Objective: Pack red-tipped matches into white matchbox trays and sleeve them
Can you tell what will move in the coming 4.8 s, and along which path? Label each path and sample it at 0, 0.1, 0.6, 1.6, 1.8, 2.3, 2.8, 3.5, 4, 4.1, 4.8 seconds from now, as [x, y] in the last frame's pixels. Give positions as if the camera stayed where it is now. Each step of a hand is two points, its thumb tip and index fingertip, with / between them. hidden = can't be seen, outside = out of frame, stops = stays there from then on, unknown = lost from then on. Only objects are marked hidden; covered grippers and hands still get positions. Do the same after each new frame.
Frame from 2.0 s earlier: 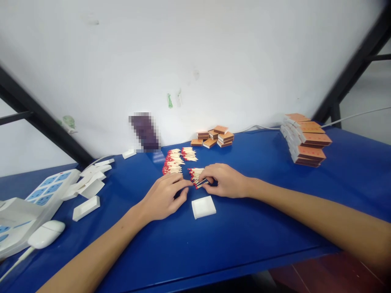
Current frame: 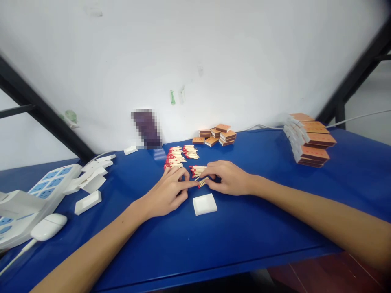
left hand: [185, 188]/[202, 186] [185, 188]/[202, 186] [185, 185]/[197, 181] stops
right hand: [208, 181]/[202, 182] [208, 183]/[203, 184] [206, 185]/[203, 186] [204, 183]/[209, 185] [203, 184]/[210, 186] [207, 176]/[205, 176] [207, 177]/[206, 177] [207, 177]/[206, 178] [208, 177]/[206, 179] [208, 178]/[207, 179] [208, 180]/[209, 183]

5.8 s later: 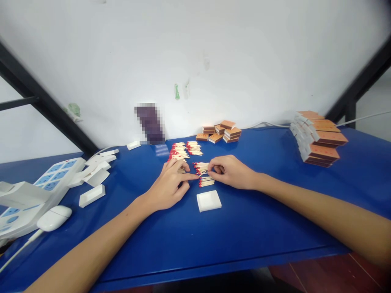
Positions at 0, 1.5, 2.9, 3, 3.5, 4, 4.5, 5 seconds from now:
left hand: [186, 181]/[200, 179] [188, 182]/[203, 176] [195, 180]/[198, 175] [197, 182]/[199, 176] stops
right hand: [211, 173]/[212, 176] [210, 177]/[210, 181] [208, 183]/[211, 184] [207, 183]/[211, 184] [208, 183]/[210, 184] stops

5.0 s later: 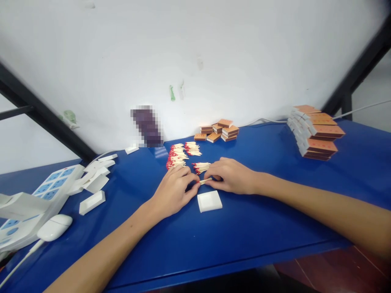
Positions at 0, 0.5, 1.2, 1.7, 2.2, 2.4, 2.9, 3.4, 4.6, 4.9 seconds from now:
small bunch of red-tipped matches: [205, 181] [206, 180] [206, 180] [207, 194] [208, 202] stops
left hand: [199, 184]/[198, 183] [199, 184]/[198, 183] [201, 184]/[197, 184] [203, 197]/[200, 197] [206, 215]/[201, 197] [205, 211]/[199, 200] [205, 212]/[198, 202] [205, 212]/[196, 201] [204, 207]/[200, 197] [204, 206]/[201, 201]
right hand: [207, 182]/[208, 184] [207, 183]/[212, 184] [206, 181]/[211, 183] [213, 200]/[218, 199] [215, 206]/[222, 210] [215, 206]/[219, 211] [210, 209]/[213, 207] [214, 201]/[215, 206] [217, 202]/[219, 205] [209, 202]/[218, 204]

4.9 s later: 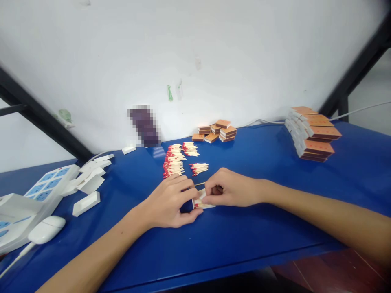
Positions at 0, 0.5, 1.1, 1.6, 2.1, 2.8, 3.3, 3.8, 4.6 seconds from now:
white matchbox tray: [203, 200] [202, 200] [203, 199] [203, 198] [203, 198] [203, 200] [206, 211] [204, 205] [201, 198]
left hand: [200, 208]/[197, 202] [200, 207]/[198, 202] [200, 206]/[196, 200] [200, 205]/[189, 203] [201, 205]/[189, 203] [200, 209]/[186, 206] [200, 221]/[188, 216] [200, 215]/[187, 213] [197, 206]/[183, 207]
right hand: [205, 204]/[215, 206] [204, 202]/[206, 204] [208, 197]/[213, 203] [209, 201]/[210, 203] [207, 201]/[213, 205] [209, 189]/[206, 193] [208, 189]/[203, 189] [209, 189]/[209, 192] [214, 183]/[216, 184]

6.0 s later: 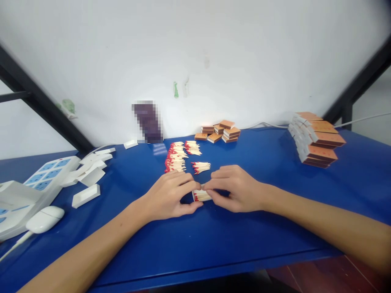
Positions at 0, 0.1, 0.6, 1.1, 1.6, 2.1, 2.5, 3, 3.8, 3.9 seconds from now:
small bunch of red-tipped matches: hidden hidden hidden [203, 173] [203, 176] [203, 178] stops
left hand: [200, 201]/[199, 192] [202, 208]/[200, 193] [191, 185]/[195, 181] [189, 182]/[195, 175] [189, 184]/[198, 182] [187, 184]/[199, 183] [188, 182]/[198, 179] [188, 184]/[201, 180] [187, 184]/[199, 181] [187, 184]/[196, 185]
right hand: [210, 192]/[208, 195] [212, 181]/[207, 184] [211, 173]/[203, 167] [209, 175]/[204, 174] [210, 177]/[205, 176] [214, 177]/[209, 179] [214, 179]/[210, 181] [210, 180]/[209, 183] [211, 180]/[200, 173] [213, 182]/[202, 172]

